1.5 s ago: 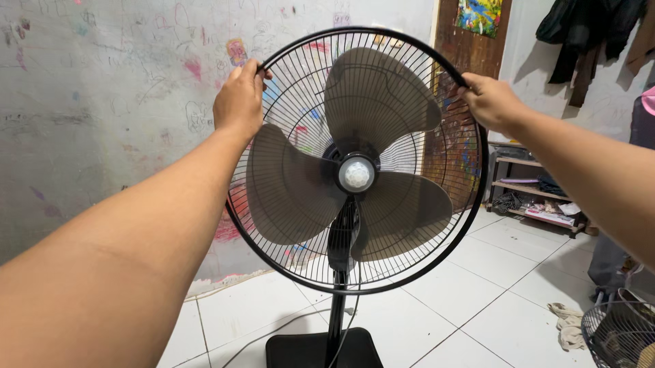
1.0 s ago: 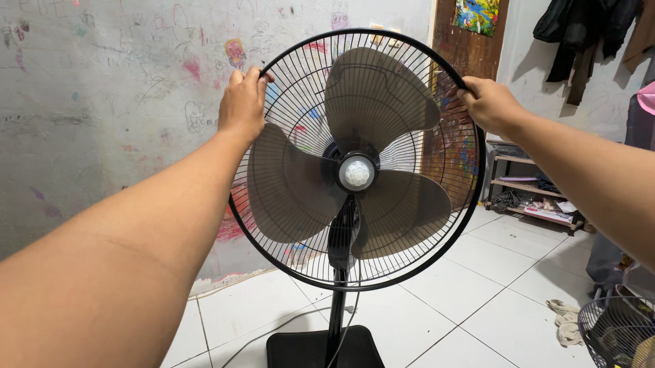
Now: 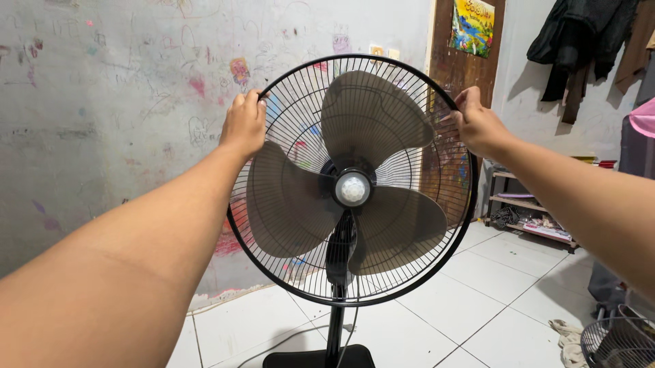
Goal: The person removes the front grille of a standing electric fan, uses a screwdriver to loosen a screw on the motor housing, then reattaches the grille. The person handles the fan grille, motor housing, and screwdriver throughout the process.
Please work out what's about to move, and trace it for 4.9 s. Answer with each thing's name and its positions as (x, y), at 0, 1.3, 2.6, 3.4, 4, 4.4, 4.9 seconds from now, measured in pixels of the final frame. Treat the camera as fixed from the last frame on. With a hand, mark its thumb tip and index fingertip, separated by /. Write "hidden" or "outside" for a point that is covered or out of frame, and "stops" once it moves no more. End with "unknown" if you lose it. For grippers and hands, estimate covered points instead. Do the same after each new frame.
black fan grille rim ring: (351, 180) (355, 169) (348, 166) (352, 161) stops
left hand: (263, 102)/(262, 93) (256, 104)/(257, 93) (236, 199)/(232, 186) (234, 206)/(224, 185) (237, 205)/(231, 201) (260, 246)/(225, 206) (256, 244)/(246, 227)
right hand: (454, 112)/(462, 103) (462, 140)/(462, 135) (464, 181)/(465, 177) (463, 187)/(462, 176) (466, 189)/(464, 179) stops

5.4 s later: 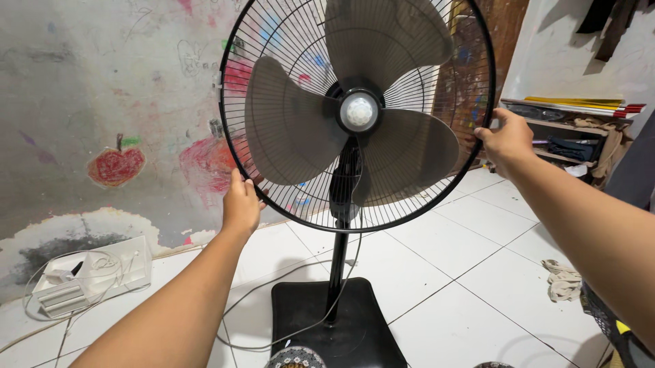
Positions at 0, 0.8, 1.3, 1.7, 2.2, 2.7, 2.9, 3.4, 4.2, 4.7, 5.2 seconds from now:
black fan grille rim ring: (357, 94) (352, 97) (354, 95) (348, 96) (343, 94) (346, 95) (345, 95) (344, 92) (349, 89) stops
left hand: (249, 180)/(250, 172) (288, 213)/(289, 205) (294, 210)/(294, 206) (316, 225)/(317, 225) (315, 227)/(313, 223) (315, 226)/(314, 223) (315, 224)/(312, 222) (311, 219)/(313, 222) (272, 192)/(279, 191) (265, 193)/(270, 198) (241, 171)/(263, 185)
right hand: (478, 129)/(478, 120) (474, 129)/(477, 129) (477, 129)/(475, 133) (476, 131)/(480, 135) (457, 175)/(480, 130) (447, 182)/(455, 157) (442, 182)/(444, 173) (446, 180)/(445, 174) (450, 177)/(448, 178) stops

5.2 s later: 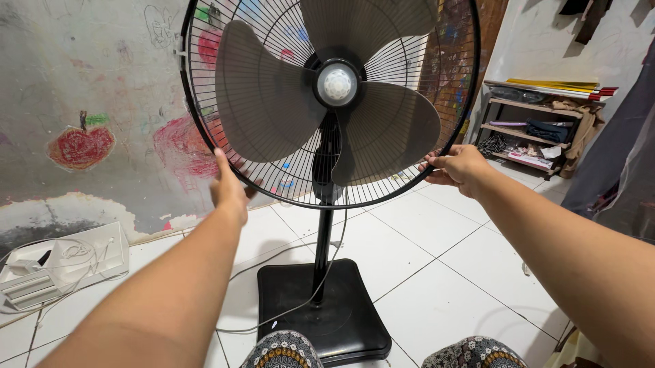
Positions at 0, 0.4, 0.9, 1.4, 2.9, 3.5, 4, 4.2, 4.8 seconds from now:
black fan grille rim ring: (332, 63) (329, 61) (342, 67) (337, 69) (344, 75) (349, 76) (353, 69) (349, 68) (342, 73)
left hand: (216, 152)/(241, 167) (199, 110)/(203, 112) (220, 130)/(220, 127) (217, 134)/(217, 128) (217, 135)/(217, 128) (218, 131)/(216, 132) (217, 128)/(197, 112) (223, 133)/(209, 123) (287, 200)/(293, 205)
right hand: (432, 156)/(431, 158) (430, 158)/(429, 159) (431, 161)/(429, 162) (420, 172)/(420, 163) (368, 207)/(370, 200) (370, 204)/(368, 208) stops

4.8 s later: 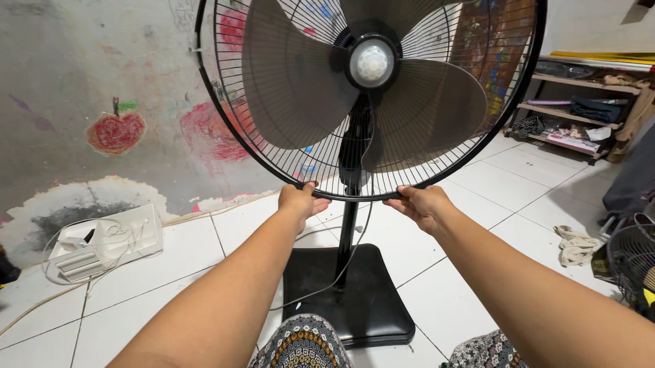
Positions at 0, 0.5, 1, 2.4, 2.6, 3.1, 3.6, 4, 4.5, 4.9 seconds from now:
left hand: (311, 183)/(317, 188) (311, 181)/(313, 186) (311, 177)/(311, 185) (255, 131)/(244, 132) (229, 90)/(219, 80) (218, 72)/(200, 38) (218, 44)/(207, 13) (218, 3)/(218, 17) outside outside
right hand: (403, 187)/(397, 193) (401, 187)/(394, 194) (404, 183)/(398, 188) (494, 116)/(496, 116) (494, 115)/(496, 115) (491, 113)/(494, 108) (506, 76)/(510, 81) outside/(513, 24) outside/(514, 11) outside/(511, 10)

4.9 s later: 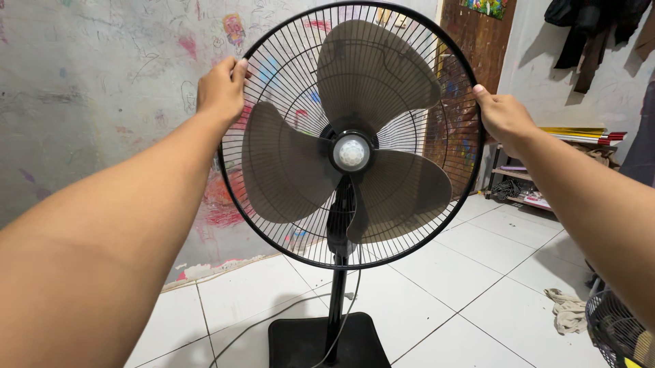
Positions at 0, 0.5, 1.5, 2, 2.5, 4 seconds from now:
black fan grille rim ring: (350, 136) (357, 139) (357, 157) (354, 146) (356, 144) (355, 137)
left hand: (245, 58)/(244, 72) (264, 43)/(258, 62) (274, 38)/(271, 53) (273, 40)/(273, 52) (273, 40)/(271, 51) (259, 229)/(239, 205)
right hand: (478, 83)/(466, 113) (481, 72)/(466, 99) (461, 51)/(447, 68) (467, 57)/(453, 68) (468, 58)/(455, 68) (442, 229)/(441, 214)

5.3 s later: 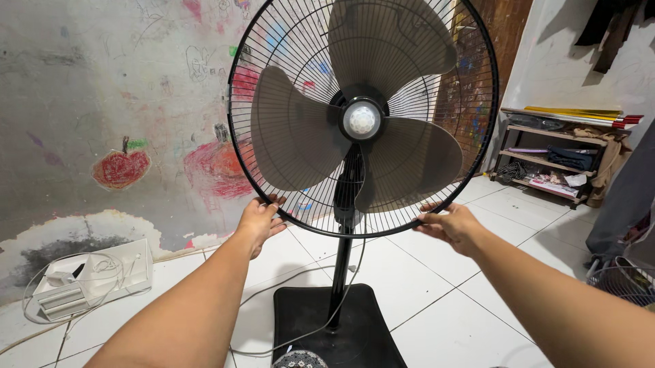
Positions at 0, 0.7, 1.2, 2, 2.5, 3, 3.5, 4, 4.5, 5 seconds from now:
black fan grille rim ring: (363, 104) (368, 103) (371, 103) (373, 105) (372, 104) (366, 105) (372, 106) stops
left hand: (276, 207)/(276, 201) (293, 222)/(289, 202) (312, 229)/(298, 212) (329, 233)/(330, 230) (333, 232)/(329, 227) (326, 229)/(325, 227) (325, 226)/(329, 226) (286, 196)/(278, 193) (255, 174)/(253, 176) (254, 172)/(252, 174)
right hand: (425, 217)/(423, 212) (415, 228)/(417, 211) (400, 232)/(401, 225) (384, 233)/(384, 234) (384, 233)/(384, 232) (383, 233)/(382, 231) (386, 231)/(381, 232) (388, 231)/(384, 236) (387, 230)/(383, 235) (383, 233)/(380, 232)

